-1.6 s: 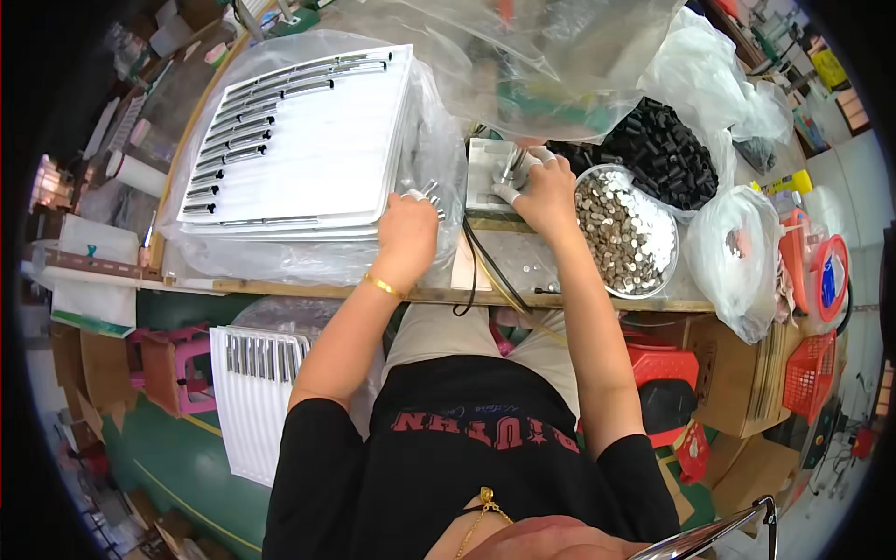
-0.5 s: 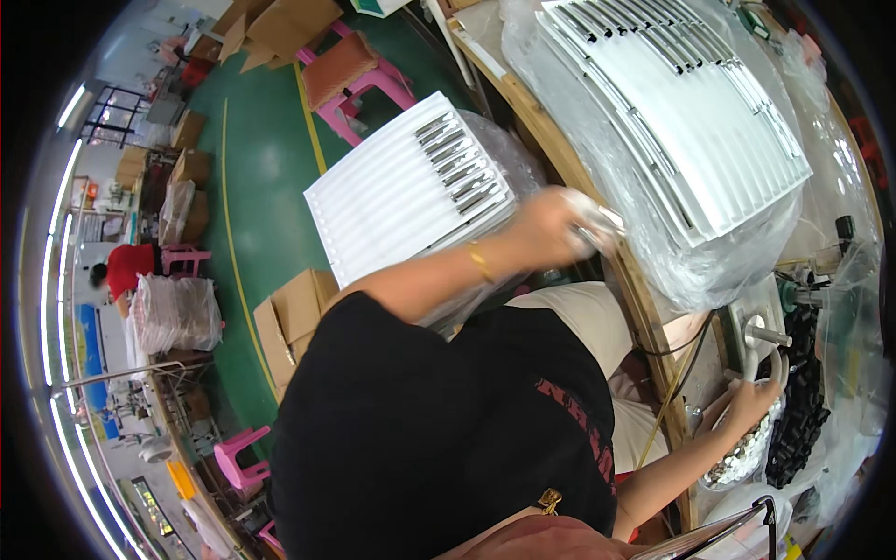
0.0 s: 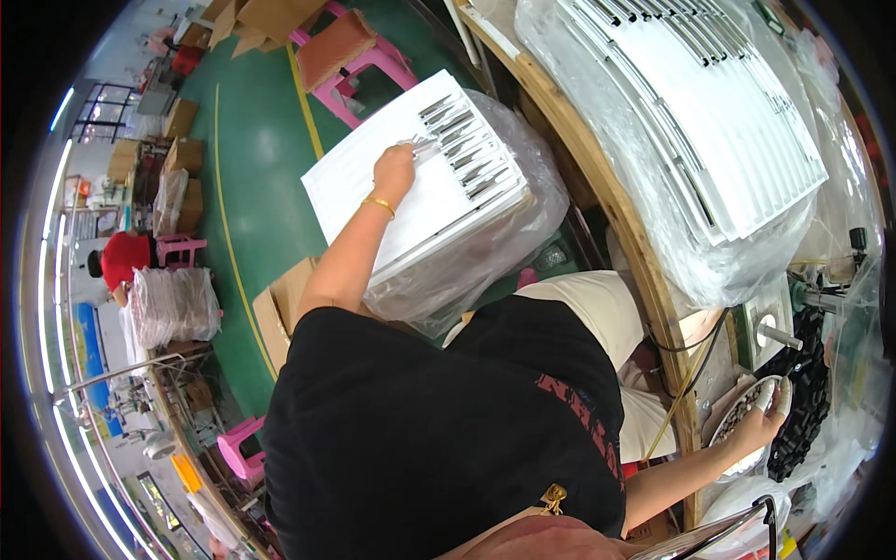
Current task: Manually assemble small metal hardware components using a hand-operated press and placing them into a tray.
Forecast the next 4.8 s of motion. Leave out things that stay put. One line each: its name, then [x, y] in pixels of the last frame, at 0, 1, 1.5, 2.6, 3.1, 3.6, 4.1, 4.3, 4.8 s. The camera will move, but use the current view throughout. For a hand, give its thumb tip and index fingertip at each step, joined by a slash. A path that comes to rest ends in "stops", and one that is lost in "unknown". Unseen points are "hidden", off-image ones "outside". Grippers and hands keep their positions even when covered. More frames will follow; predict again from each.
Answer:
bunch of open-ended chrome tubes: hidden hidden hidden [660, 20] [733, 270] [725, 224] [734, 265] [740, 303] [742, 330]
left hand: [405, 161]/[408, 155] [409, 164]/[383, 147] [640, 56]/[667, 45] [628, 2]/[648, 8] [745, 287]/[750, 261] [723, 244]/[704, 230] [729, 289]/[743, 270] [735, 317]/[755, 304] [729, 314]/[740, 308]
right hand: [770, 385]/[783, 380] [755, 395]/[768, 387] [741, 401]/[757, 398] [789, 358]/[800, 348] [785, 335]/[799, 328] [756, 409]/[762, 407] [760, 407]/[764, 405] [766, 401]/[772, 396] [761, 398]/[765, 394]

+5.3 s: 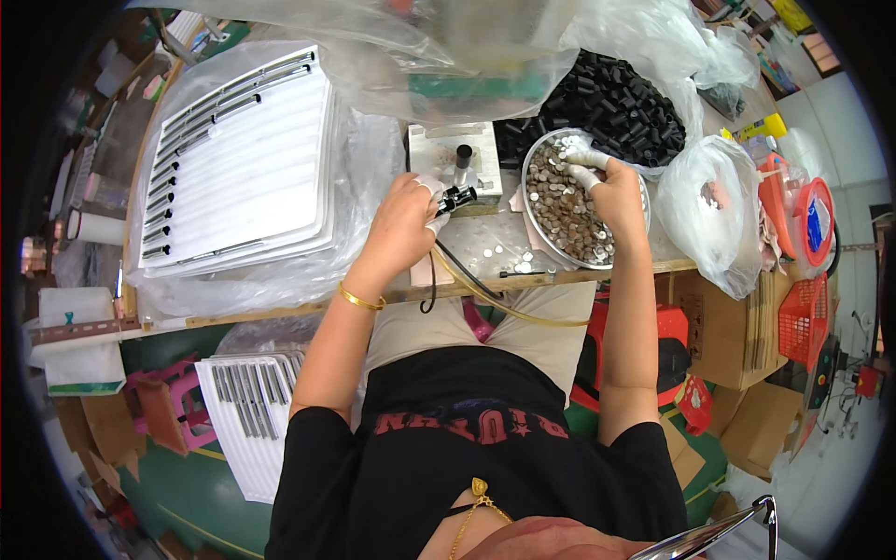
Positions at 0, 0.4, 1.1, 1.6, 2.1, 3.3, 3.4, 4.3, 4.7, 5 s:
bunch of open-ended chrome tubes: [454, 199] [414, 207] [408, 227] [401, 220] [410, 212] [431, 143] [428, 144] [361, 234] [402, 221] [415, 222]
chrome tube: hidden hidden [439, 211] [501, 135] [484, 136] [460, 135] [457, 135] hidden hidden [359, 232]
left hand: [438, 217]/[443, 195] [429, 224]/[419, 203] [440, 219]/[441, 206] [437, 213]/[433, 199] [443, 217]/[441, 210] [467, 160]/[442, 143] [466, 158]/[441, 142] [353, 244]/[353, 227] [409, 223]/[405, 202] [421, 225]/[418, 209]
right hand: [572, 168]/[569, 158] [479, 163]/[475, 149] [470, 201]/[449, 182] [471, 153]/[483, 135] [460, 165]/[472, 135] [565, 131]/[555, 115] [562, 133]/[553, 115] [501, 161]/[498, 131] [593, 168]/[591, 161] [590, 170]/[589, 165]

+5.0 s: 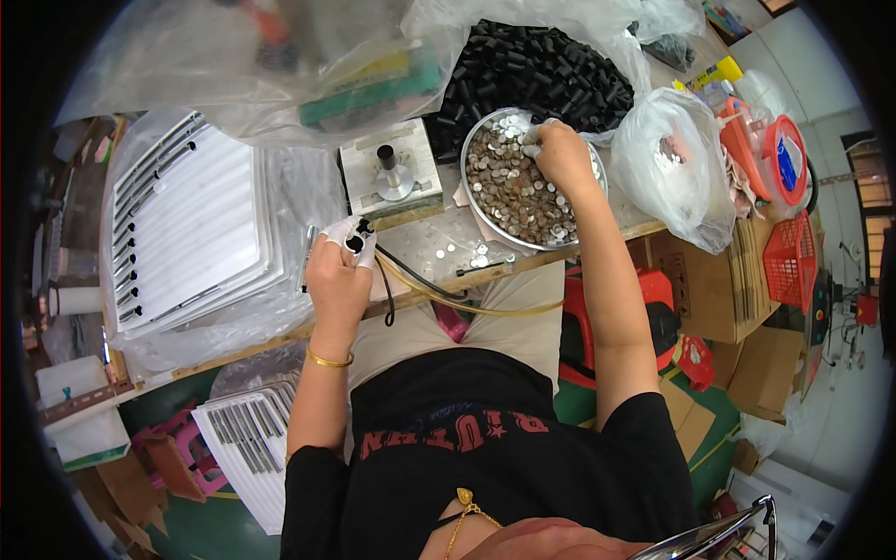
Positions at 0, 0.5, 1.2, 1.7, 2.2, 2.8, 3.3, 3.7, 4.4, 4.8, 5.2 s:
bunch of open-ended chrome tubes: [357, 238] [362, 213] [385, 200] [353, 215] [370, 221] [381, 208] [395, 203] [384, 177] [378, 155] [391, 172] [360, 239]
chrome tube: hidden hidden hidden hidden hidden [441, 116] [427, 137] [388, 148] [390, 137] [405, 138] [359, 210]
left hand: [364, 240]/[358, 225] [372, 213]/[362, 198] [380, 206]/[369, 193] [381, 198]/[382, 190] [392, 208]/[403, 199] [405, 203]/[373, 197] [411, 203]/[385, 197] [398, 186]/[377, 182] [406, 153]/[382, 154] [415, 155]/[399, 137] [362, 224]/[350, 200]
right hand: [533, 146]/[531, 141] [519, 158]/[520, 148] [401, 151]/[399, 142] [400, 152]/[392, 143] [422, 160]/[397, 141] [419, 140]/[421, 123] [404, 163]/[406, 140] [391, 163]/[391, 140] [451, 124]/[456, 107] [444, 124]/[444, 109] [451, 137]/[446, 117]

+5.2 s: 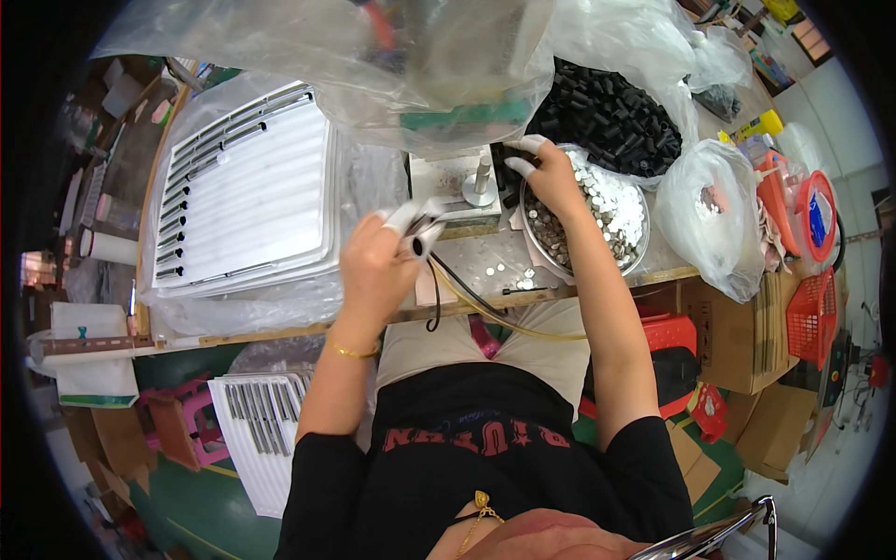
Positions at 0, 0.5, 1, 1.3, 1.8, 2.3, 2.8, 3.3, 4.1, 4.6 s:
chrome tube: [424, 217] [362, 278] stops
chrome tube: hidden [455, 221] [457, 205] [454, 206] [439, 204] [427, 215] [420, 219] [427, 213] [417, 240] [452, 269]
black plastic sleeve: hidden [503, 161] [466, 163] [457, 176] stops
left hand: [421, 232]/[414, 207] [472, 220]/[449, 195] [474, 211]/[448, 202] [470, 212]/[444, 201] [460, 212]/[430, 205] [450, 218]/[422, 199] [442, 223]/[422, 195] [441, 217]/[426, 189] [403, 207]/[432, 212] [385, 191]/[479, 211]
right hand: [508, 163]/[506, 143] [500, 177]/[501, 156] [461, 178]/[466, 155] [466, 191]/[469, 158] [581, 219]/[585, 211] [603, 217]/[605, 210] [597, 222]/[599, 215] [598, 220]/[599, 215] [470, 181]/[459, 167] [480, 243]/[445, 227]

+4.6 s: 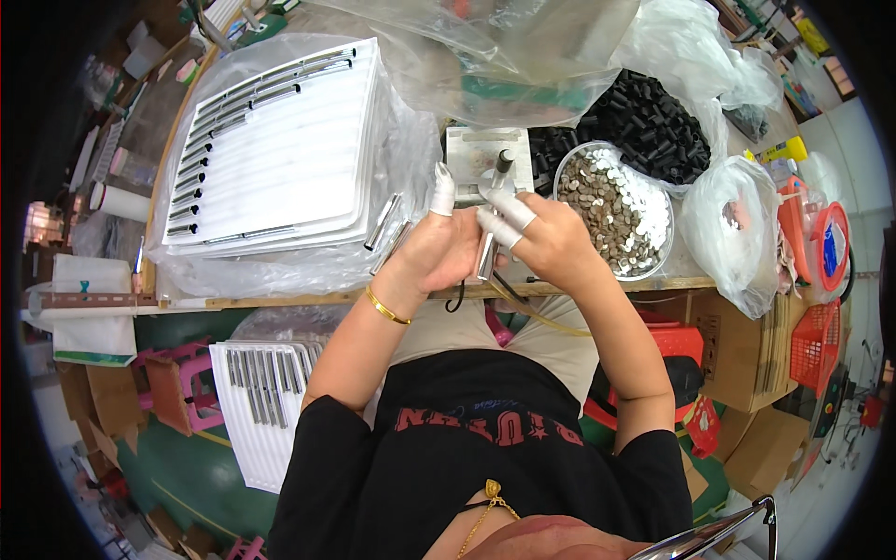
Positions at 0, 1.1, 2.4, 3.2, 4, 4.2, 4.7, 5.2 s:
chrome tube: [489, 249] [503, 159] [430, 162] [470, 197] [472, 197] [472, 196] [464, 217] hidden
black plastic sleeve: hidden hidden [542, 146] [504, 162] stops
left hand: [430, 162]/[520, 195] [502, 196]/[486, 167] [460, 167]/[448, 150] [495, 199]/[468, 191] [498, 201]/[475, 191] [500, 200]/[476, 189] [476, 215]/[462, 198] [269, 99]/[276, 92]
right hand: [518, 227]/[488, 206] [498, 183]/[510, 159] [538, 159]/[539, 139] [623, 197]/[627, 189] [633, 211]/[633, 203] [634, 204]/[634, 196] [535, 186]/[508, 158] [513, 160]/[515, 150]

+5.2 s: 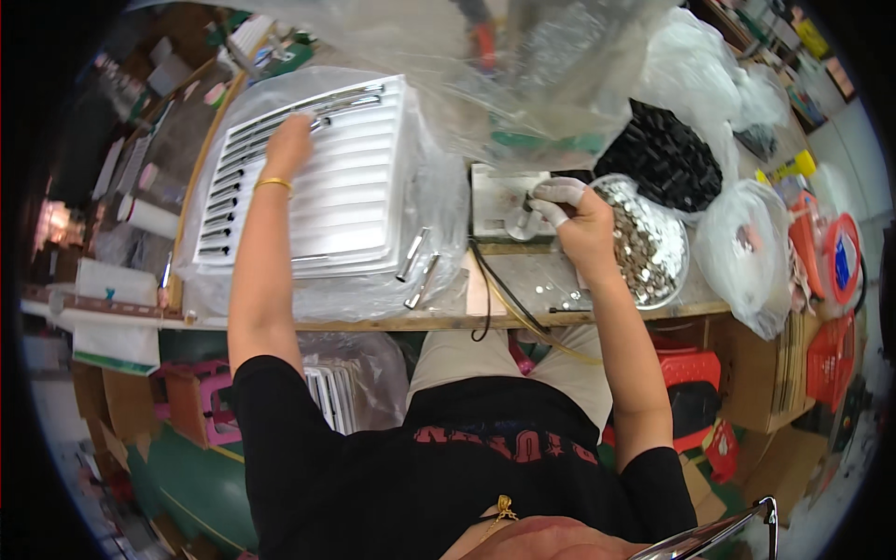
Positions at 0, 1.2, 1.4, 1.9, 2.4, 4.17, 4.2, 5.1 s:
chrome tube: hidden [478, 235] [480, 234] [469, 226] [494, 187] [486, 227] [483, 228] [505, 232]
chrome tube: [316, 125] [591, 217] [572, 187] [536, 185] [523, 178] hidden hidden hidden
left hand: [305, 129]/[311, 122] [522, 251]/[517, 231] [515, 245]/[508, 228] [503, 229]/[495, 207] [533, 191]/[515, 182] [484, 232]/[490, 218] [482, 231]/[485, 217] [493, 237]/[498, 228]
right hand: [539, 200]/[541, 190] [562, 223]/[566, 202] [546, 204]/[555, 192] [531, 204]/[536, 188] [606, 172]/[601, 160] [538, 211]/[540, 185] [556, 212]/[559, 186] [633, 211]/[634, 203]

